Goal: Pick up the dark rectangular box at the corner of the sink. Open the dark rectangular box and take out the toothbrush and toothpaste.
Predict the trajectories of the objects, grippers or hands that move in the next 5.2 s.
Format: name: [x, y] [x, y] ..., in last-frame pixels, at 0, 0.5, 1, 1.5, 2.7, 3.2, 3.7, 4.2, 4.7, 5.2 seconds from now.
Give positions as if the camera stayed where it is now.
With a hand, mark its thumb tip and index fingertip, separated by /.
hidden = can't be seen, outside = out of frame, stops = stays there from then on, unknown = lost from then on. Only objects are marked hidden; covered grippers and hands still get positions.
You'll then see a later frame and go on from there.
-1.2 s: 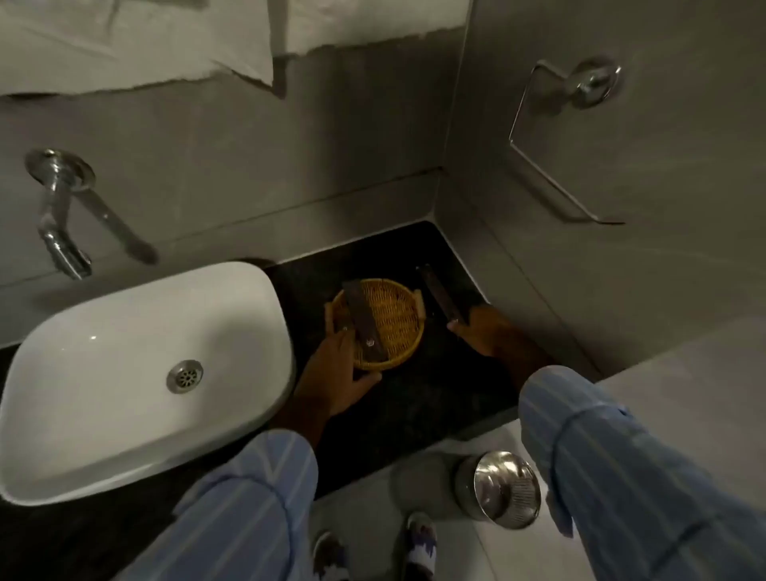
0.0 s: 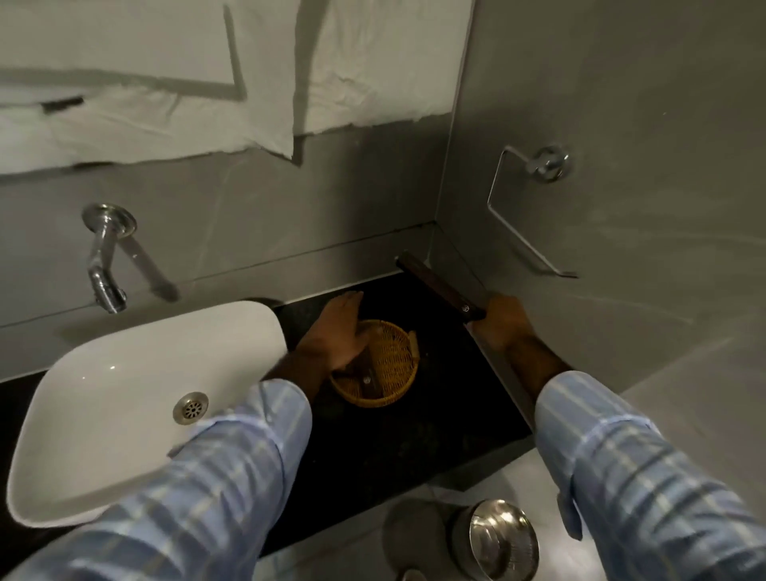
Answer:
long dark brown box: [440, 287] [441, 197] [420, 163] [406, 153] [397, 123] [380, 60] [399, 71] [423, 52] outside [447, 194]
white toothbrush: hidden hidden hidden hidden hidden hidden hidden hidden [375, 155] [363, 210]
small red and blue toothpaste tube: hidden hidden hidden hidden hidden hidden [363, 187] [374, 175] [349, 209] [365, 260]
left hand: [379, 327]/[362, 294] [370, 165]/[372, 176] [340, 137]/[347, 134] [329, 130]/[338, 136] [325, 160]/[332, 150] [345, 163]/[352, 162] [361, 162]/[377, 169] [373, 166]/[374, 180] [346, 198]/[344, 215] [360, 250]/[361, 258]
right hand: [469, 324]/[485, 316] [481, 248]/[484, 238] [471, 216]/[472, 197] [465, 202]/[463, 186] [401, 138]/[396, 131] [389, 85]/[392, 95] [410, 89]/[411, 101] [428, 71]/[426, 85] [491, 14]/[486, 27] [460, 195]/[454, 209]

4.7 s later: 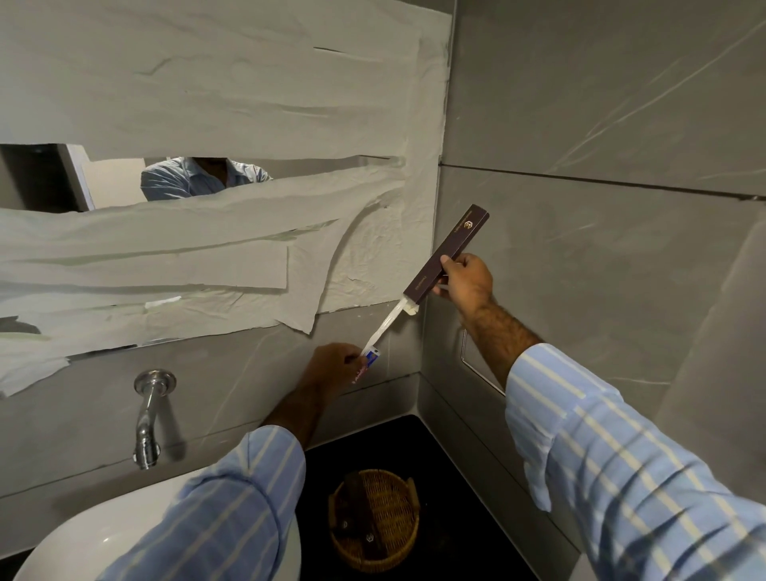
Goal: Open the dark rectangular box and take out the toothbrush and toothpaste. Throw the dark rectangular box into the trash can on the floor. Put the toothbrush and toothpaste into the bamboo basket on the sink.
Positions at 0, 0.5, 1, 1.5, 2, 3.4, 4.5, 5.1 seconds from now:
long dark brown box: [446, 254] [441, 351] [470, 493] outside outside outside outside hidden
white toothbrush: [383, 328] [375, 366] [425, 475] outside outside outside [396, 481] [398, 495]
small red and blue toothpaste tube: [365, 365] [378, 404] [423, 515] outside outside [486, 566] [375, 477] [377, 484]
left hand: [363, 358]/[360, 369] [373, 396]/[375, 402] [424, 510]/[419, 507] outside outside [486, 566]/[479, 546] [376, 469]/[375, 467] [378, 471]/[377, 465]
right hand: [448, 257]/[446, 261] [444, 353]/[441, 363] [477, 496]/[472, 501] outside outside outside/[493, 557] [397, 459]/[397, 460] [400, 471]/[400, 473]

